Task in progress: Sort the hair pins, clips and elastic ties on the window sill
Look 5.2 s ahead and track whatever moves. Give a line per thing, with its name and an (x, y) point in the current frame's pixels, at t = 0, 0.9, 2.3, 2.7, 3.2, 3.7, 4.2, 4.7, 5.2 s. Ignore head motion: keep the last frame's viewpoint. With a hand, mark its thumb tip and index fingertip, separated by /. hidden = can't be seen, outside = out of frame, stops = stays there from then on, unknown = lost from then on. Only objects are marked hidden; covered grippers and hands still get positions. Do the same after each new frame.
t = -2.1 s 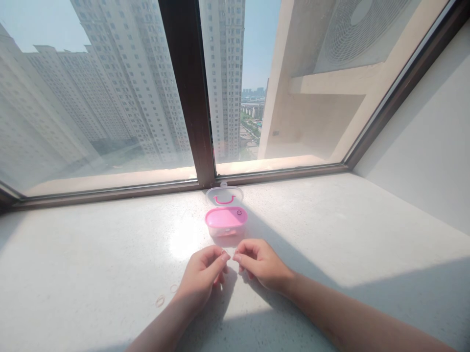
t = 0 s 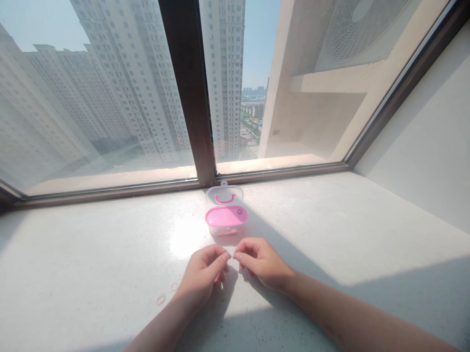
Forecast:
small clear elastic hair tie: (232, 256) (232, 256) (233, 256) (235, 255) (232, 260) (232, 260) (233, 257) (234, 254) (242, 209)
left hand: (231, 253)/(229, 266) (231, 253)/(229, 266) (232, 256)/(230, 269) (230, 260)/(231, 270) (230, 267)/(232, 273) (227, 268)/(230, 268) (231, 264)/(237, 268) stops
right hand: (234, 255)/(239, 262) (234, 255)/(239, 262) (234, 255)/(239, 262) (238, 255)/(234, 262) (237, 261)/(226, 271) (235, 261)/(225, 269) (236, 258)/(228, 262) (237, 257)/(238, 259) (246, 212)/(245, 214)

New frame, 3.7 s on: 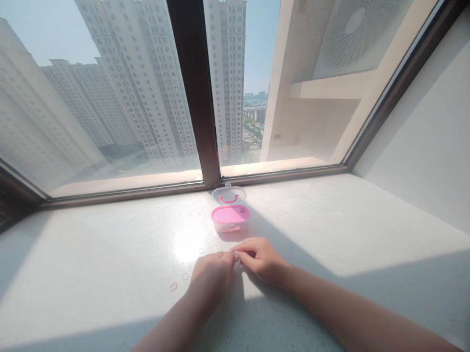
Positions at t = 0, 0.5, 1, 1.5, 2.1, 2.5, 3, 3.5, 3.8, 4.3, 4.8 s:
small clear elastic hair tie: (236, 254) (237, 251) (238, 248) (245, 208) (243, 212) (244, 213) hidden hidden hidden hidden hidden
small pale elastic hair tie: (201, 251) (201, 251) (201, 251) (201, 251) (201, 251) (201, 251) (201, 251) (201, 251) (206, 254) (219, 252) (233, 255)
left hand: (232, 261)/(235, 262) (235, 257)/(241, 261) (235, 255)/(239, 263) (236, 257)/(240, 259) (239, 260)/(241, 259) (239, 260)/(241, 260) (251, 291)/(249, 299) outside (198, 285)/(188, 295) (171, 287)/(175, 287) (181, 259)/(180, 264)
right hand: (239, 254)/(230, 262) (240, 252)/(233, 255) (240, 250)/(242, 252) (248, 210)/(248, 212) (247, 216)/(246, 220) (247, 217)/(245, 218) (238, 227)/(236, 229) unknown

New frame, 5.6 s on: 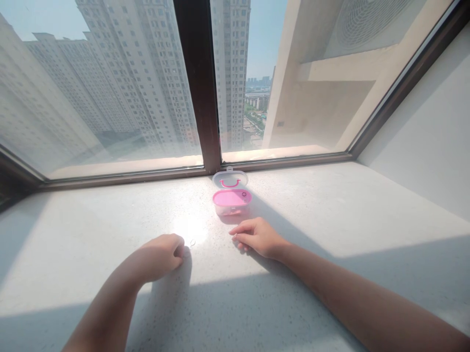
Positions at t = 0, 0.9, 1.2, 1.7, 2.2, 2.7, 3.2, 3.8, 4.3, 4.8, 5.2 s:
left hand: (176, 260)/(175, 263) (236, 234)/(236, 235) (234, 232)/(234, 235) (237, 232)/(234, 238) (237, 231)/(236, 240) (236, 232)/(236, 237) (235, 232)/(234, 242) stops
right hand: (234, 238)/(230, 238) (233, 231)/(238, 235) (232, 236)/(236, 240) (233, 238)/(236, 240) (233, 236)/(236, 239) (234, 233)/(237, 237) stops

